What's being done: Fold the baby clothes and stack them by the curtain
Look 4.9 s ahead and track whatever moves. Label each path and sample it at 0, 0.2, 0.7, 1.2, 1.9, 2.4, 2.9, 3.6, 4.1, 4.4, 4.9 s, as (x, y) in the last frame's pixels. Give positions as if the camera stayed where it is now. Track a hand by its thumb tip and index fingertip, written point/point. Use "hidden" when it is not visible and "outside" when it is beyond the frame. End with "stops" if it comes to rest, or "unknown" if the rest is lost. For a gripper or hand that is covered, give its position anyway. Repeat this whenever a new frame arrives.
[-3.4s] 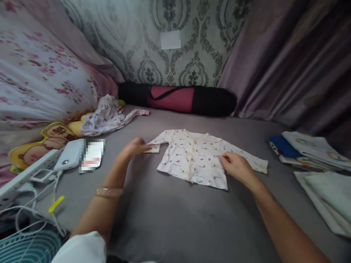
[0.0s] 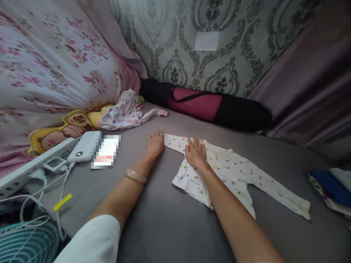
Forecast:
white patterned baby shirt: (217, 174) (218, 175) (218, 175) (218, 175) (216, 177) (215, 176) (213, 175) (212, 174) (212, 174) (212, 174) (204, 170)
left hand: (162, 137)/(163, 135) (160, 138)/(160, 135) (161, 136)/(159, 133) (201, 149)/(200, 142) (183, 156)/(180, 160) (185, 160)/(182, 163) (182, 165)/(177, 167) (206, 188)/(199, 167) (207, 192)/(201, 170) (205, 177)/(202, 166) (240, 171)/(246, 170)
right hand: (187, 146)/(189, 139) (187, 146)/(188, 139) (189, 142)/(190, 136) (225, 159)/(230, 153) (225, 183)/(223, 169) (224, 184)/(222, 170) (224, 184)/(222, 171) (211, 200)/(210, 179) (216, 195)/(219, 177) (269, 179)/(261, 168) (298, 199)/(295, 196)

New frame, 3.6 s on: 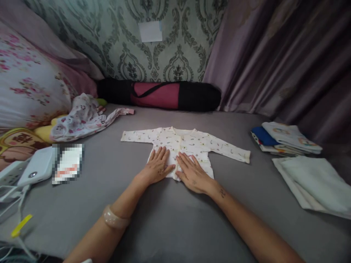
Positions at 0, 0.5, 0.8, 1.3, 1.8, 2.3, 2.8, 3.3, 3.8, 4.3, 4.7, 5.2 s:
left hand: (175, 165)/(169, 151) (177, 168)/(171, 152) (172, 156)/(170, 149) (201, 144)/(206, 142) (208, 141)/(206, 136) (210, 142)/(208, 135) (210, 145)/(209, 139) (187, 134)/(190, 134) (201, 138)/(205, 137) (209, 143)/(206, 135) (194, 127)/(195, 129) (181, 133)/(179, 130)
right hand: (177, 172)/(177, 157) (182, 167)/(185, 153) (217, 142)/(213, 136) (244, 151)/(244, 151) (250, 140)/(248, 141) (253, 136)/(249, 137) (209, 115)/(207, 118) (196, 115)/(196, 118) (246, 120)/(245, 123) (248, 128)/(247, 130) (209, 112)/(208, 114) (206, 134)/(204, 138)

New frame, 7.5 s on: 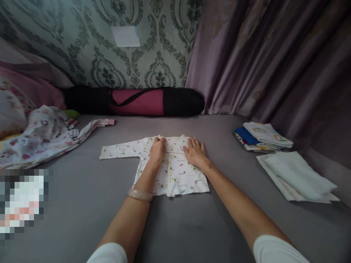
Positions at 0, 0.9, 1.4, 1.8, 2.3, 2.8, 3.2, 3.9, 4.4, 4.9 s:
left hand: (163, 143)/(167, 142) (159, 142)/(159, 136) (174, 147)/(171, 140) (173, 145)/(169, 139) (149, 138)/(147, 133) (107, 148)/(103, 149) (109, 150)/(103, 153) (107, 145)/(102, 144) (105, 142)/(100, 140) (148, 130)/(146, 124)
right hand: (185, 147)/(189, 139) (160, 152)/(162, 143) (182, 146)/(187, 138) (182, 146)/(186, 138) (177, 149)/(179, 141) (178, 148)/(179, 141) (151, 146)/(153, 138) (145, 148)/(148, 139) (144, 147)/(148, 139) (175, 135)/(167, 138)

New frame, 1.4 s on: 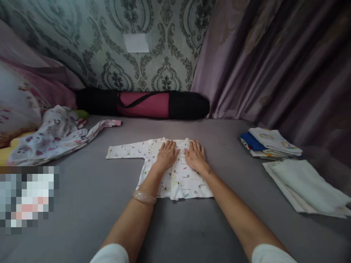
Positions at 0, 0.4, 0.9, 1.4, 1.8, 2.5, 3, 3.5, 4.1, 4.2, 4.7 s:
left hand: (178, 150)/(175, 142) (177, 148)/(174, 142) (154, 140)/(152, 135) (113, 148)/(110, 149) (115, 150)/(109, 153) (113, 145)/(108, 144) (112, 142)/(107, 139) (154, 132)/(151, 126) (143, 142)/(146, 136) (144, 144)/(148, 138) (157, 149)/(160, 141)
right hand: (186, 149)/(191, 142) (186, 149)/(190, 141) (181, 151)/(183, 144) (182, 151)/(183, 143) (155, 148)/(157, 140) (149, 149)/(153, 141) (149, 148)/(152, 140) (179, 137)/(172, 140) (176, 146)/(174, 145) (178, 147)/(175, 144) (185, 145)/(186, 142)

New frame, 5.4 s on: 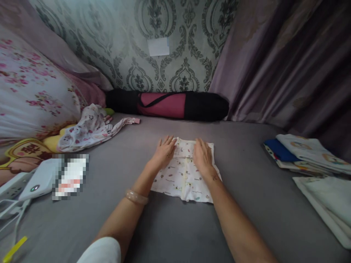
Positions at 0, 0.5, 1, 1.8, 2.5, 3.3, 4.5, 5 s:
left hand: (175, 147)/(178, 140) (180, 151)/(177, 143) (181, 151)/(173, 142) (162, 143)/(163, 139) (169, 148)/(171, 143) (177, 179)/(177, 165) (152, 180)/(151, 172) (157, 183)/(156, 170)
right hand: (196, 147)/(194, 141) (183, 154)/(185, 145) (191, 152)/(195, 144) (198, 150)/(206, 145) (193, 151)/(199, 144) (191, 179)/(191, 165) (229, 192)/(227, 185) (224, 191)/(222, 183)

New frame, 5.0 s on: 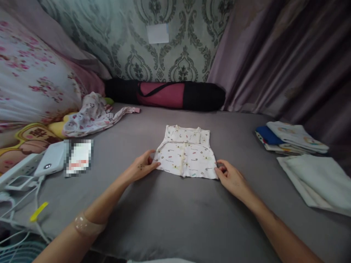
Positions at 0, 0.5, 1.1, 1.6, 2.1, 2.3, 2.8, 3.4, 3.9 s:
white patterned baby shirt: (185, 151) (185, 151) (185, 152) (186, 152) (187, 138) stops
left hand: (159, 162)/(157, 153) (160, 157)/(157, 161) (151, 166)/(162, 157) (155, 161)/(165, 161) (168, 129)/(170, 130) (173, 124)/(170, 128) (170, 127)/(170, 129) (167, 125)/(165, 129) unknown
right hand: (217, 168)/(216, 163) (215, 165)/(216, 170) (221, 175)/(209, 169) (220, 167)/(210, 168) (210, 139)/(207, 139) (211, 133)/(209, 134) (211, 135)/(207, 133) (210, 133)/(206, 131) (189, 130)/(188, 131)

